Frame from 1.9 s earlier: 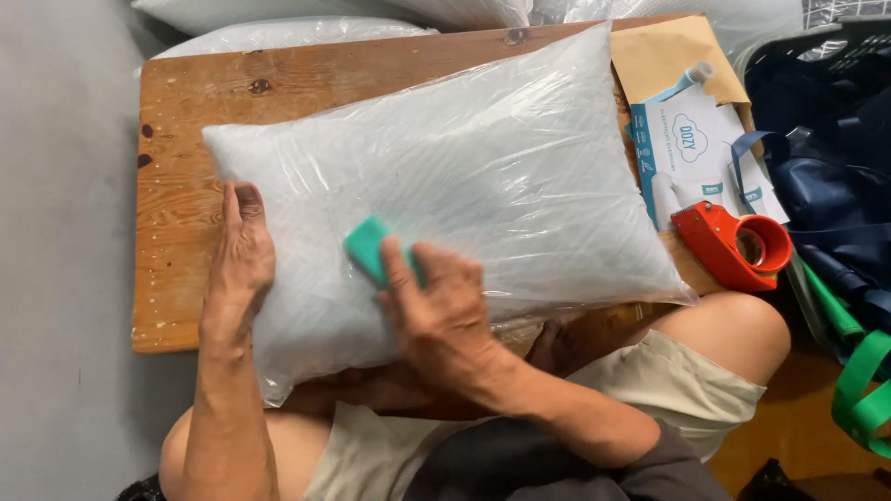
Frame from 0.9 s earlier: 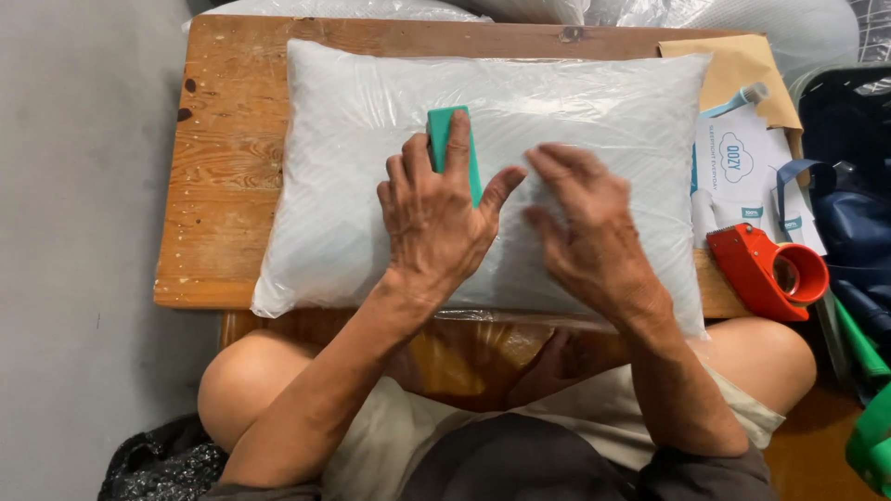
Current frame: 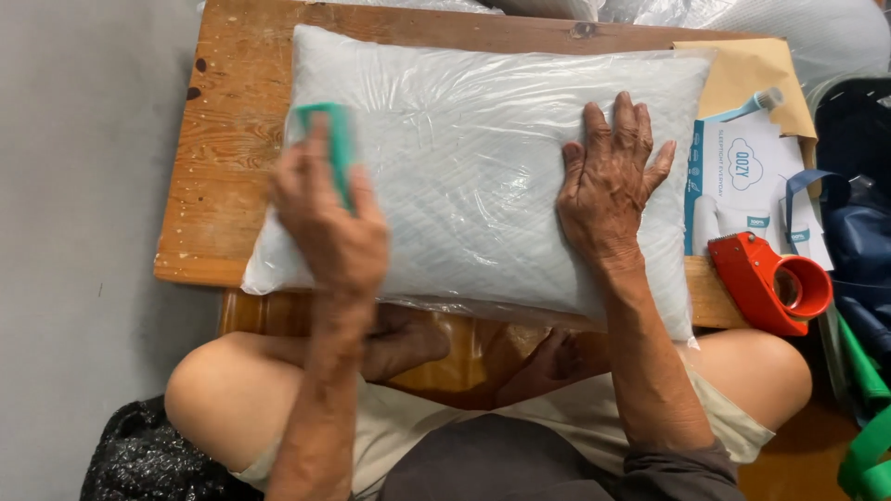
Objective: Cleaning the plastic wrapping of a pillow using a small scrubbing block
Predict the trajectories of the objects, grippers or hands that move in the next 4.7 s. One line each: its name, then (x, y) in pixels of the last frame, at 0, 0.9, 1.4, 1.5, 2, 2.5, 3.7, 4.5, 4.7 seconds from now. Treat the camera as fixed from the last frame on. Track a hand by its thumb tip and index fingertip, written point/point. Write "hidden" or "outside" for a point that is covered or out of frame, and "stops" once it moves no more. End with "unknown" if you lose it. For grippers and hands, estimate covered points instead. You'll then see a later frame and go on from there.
teal scrubbing block: (326, 153) (317, 190) (317, 215) (272, 208) (504, 248) (224, 238) (501, 155) (565, 113) (422, 81)
left hand: (354, 166)/(322, 115) (348, 198)/(315, 151) (346, 225)/(315, 181) (297, 214)/(266, 180) (509, 270)/(520, 236) (247, 244)/(200, 224) (501, 187)/(501, 137) (564, 152)/(563, 95) (419, 105)/(414, 66)
right hand: (567, 144)/(586, 107) (567, 144)/(587, 109) (570, 146)/(588, 111) (568, 145)/(589, 109) (573, 140)/(587, 105) (573, 140)/(587, 105) (573, 157)/(592, 117) (567, 167)/(587, 123) (569, 167)/(587, 123)

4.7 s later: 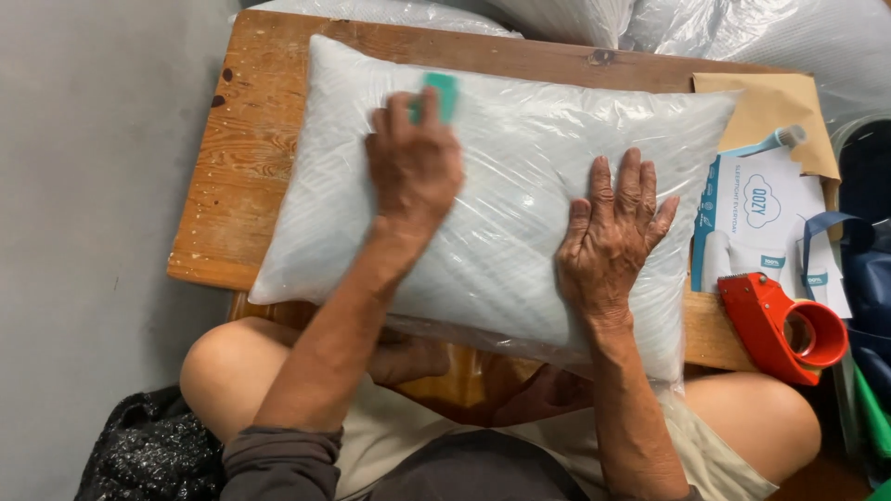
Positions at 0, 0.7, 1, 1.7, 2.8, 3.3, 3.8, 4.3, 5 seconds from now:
white pillow in clear plastic wrap: (487, 206) (491, 200) (509, 212) (493, 210) (513, 214) (489, 239) (497, 226) (515, 218) (473, 200)
teal scrubbing block: (436, 109) (557, 97) (356, 63) (509, 76) (271, 288) (422, 372) (766, 357) (340, 343) (660, 365)
left hand: (432, 132)/(429, 95) (550, 122)/(555, 97) (353, 73)/(345, 43) (514, 70)/(496, 72) (260, 321)/(272, 265) (430, 397)/(425, 321) (281, 274)/(265, 237) (244, 246)/(285, 224) (269, 255)/(267, 225)
right hand: (576, 199)/(596, 157) (574, 201)/(598, 161) (576, 204)/(599, 162) (580, 205)/(600, 164) (592, 203)/(609, 163) (455, 422)/(434, 363) (727, 375)/(787, 363) (372, 350)/(344, 336) (691, 389)/(665, 347)

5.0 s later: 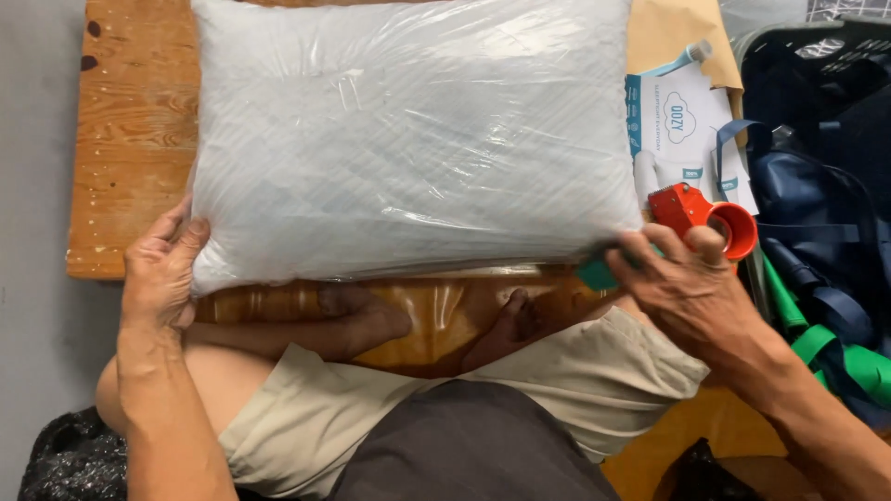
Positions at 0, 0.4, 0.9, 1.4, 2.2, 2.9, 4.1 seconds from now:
white pillow in clear plastic wrap: (415, 139) (425, 151) (438, 141) (406, 22) (393, 62) (434, 242) (390, 133)
teal scrubbing block: (613, 266) (677, 291) (667, 87) (852, 37) outside (676, 270) (558, 43)
left hand: (206, 225)/(197, 196) (132, 187)/(195, 189) (227, 74)/(233, 91) (188, 54)/outside (201, 132)/(140, 76) (254, 303)/(215, 221) (412, 194)/(332, 58)
right hand: (642, 281)/(615, 248) (699, 316)/(696, 276) (673, 86)/(663, 96) (847, 53)/(885, 23) (404, 18)/outside (669, 292)/(686, 271) (543, 64)/(561, 5)

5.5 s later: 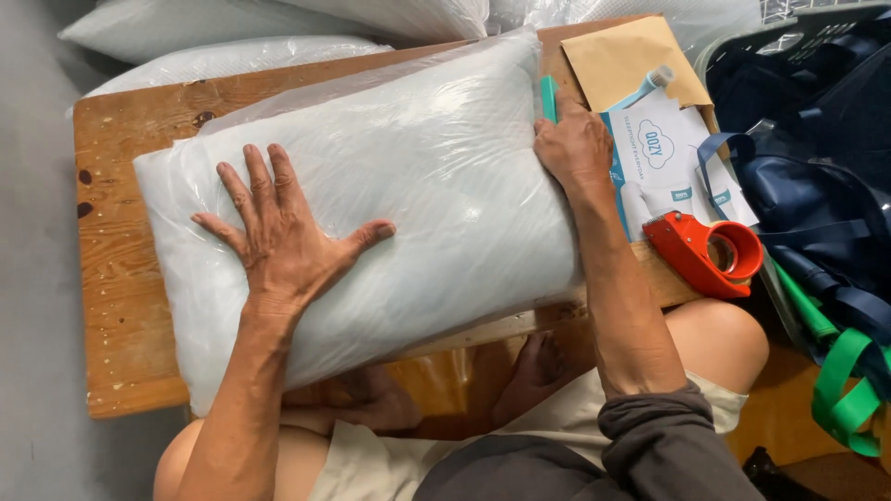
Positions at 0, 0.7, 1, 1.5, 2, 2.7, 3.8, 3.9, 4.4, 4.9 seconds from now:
white pillow in clear plastic wrap: (365, 212) (373, 216) (355, 222) (366, 215) (367, 215) (367, 222) (371, 216) (370, 218) (366, 222) (388, 211)
teal scrubbing block: (548, 104) (301, 133) (485, 56) (565, 55) (310, 108) (538, 31) (341, 233) (402, 202) (560, 178) (365, 267)
left hand: (388, 229)/(276, 149) (367, 245)/(277, 166) (396, 240)/(273, 162) (401, 248)/(271, 158) (398, 252)/(294, 162) (398, 250)/(298, 157) (292, 228)/(279, 162) (329, 226)/(288, 163) (349, 226)/(292, 160) (368, 323)/(327, 172)
right hand: (545, 123)/(560, 95) (322, 146)/(315, 128) (501, 74)/(497, 42) (567, 66)/(575, 66) (330, 111)/(338, 115) (551, 53)/(544, 7) (358, 256)/(335, 227) (411, 230)/(401, 196) (561, 196)/(570, 182) (365, 301)/(362, 255)

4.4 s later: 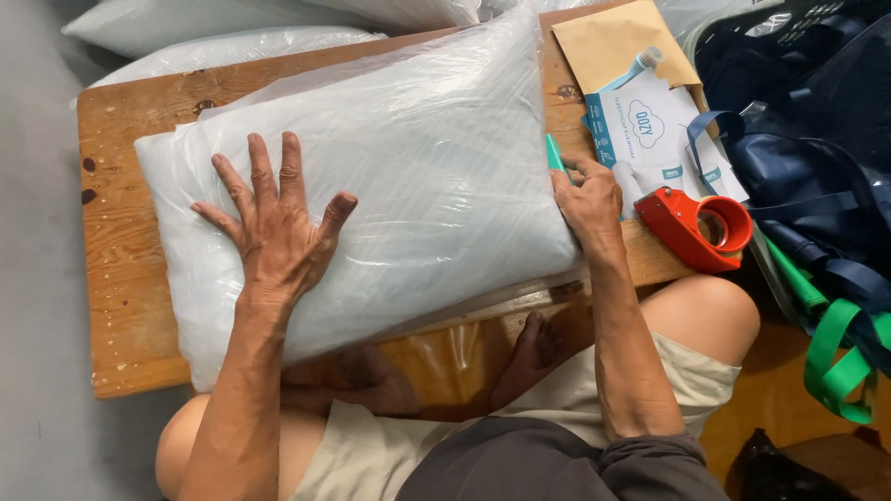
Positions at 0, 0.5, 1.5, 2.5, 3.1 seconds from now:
white pillow in clear plastic wrap: (365, 198) (385, 182) (371, 191) (374, 176) (372, 180)
teal scrubbing block: (555, 159) (363, 236) (570, 172) (472, 187) (594, 166)
left hand: (347, 199)/(292, 138) (366, 289)/(326, 146) (390, 285)/(315, 163) (373, 297)/(332, 151) (374, 303)/(335, 153)
right hand: (556, 175)/(565, 163) (363, 271)/(360, 221) (576, 189)/(576, 171) (476, 215)/(464, 173) (577, 190)/(631, 137)

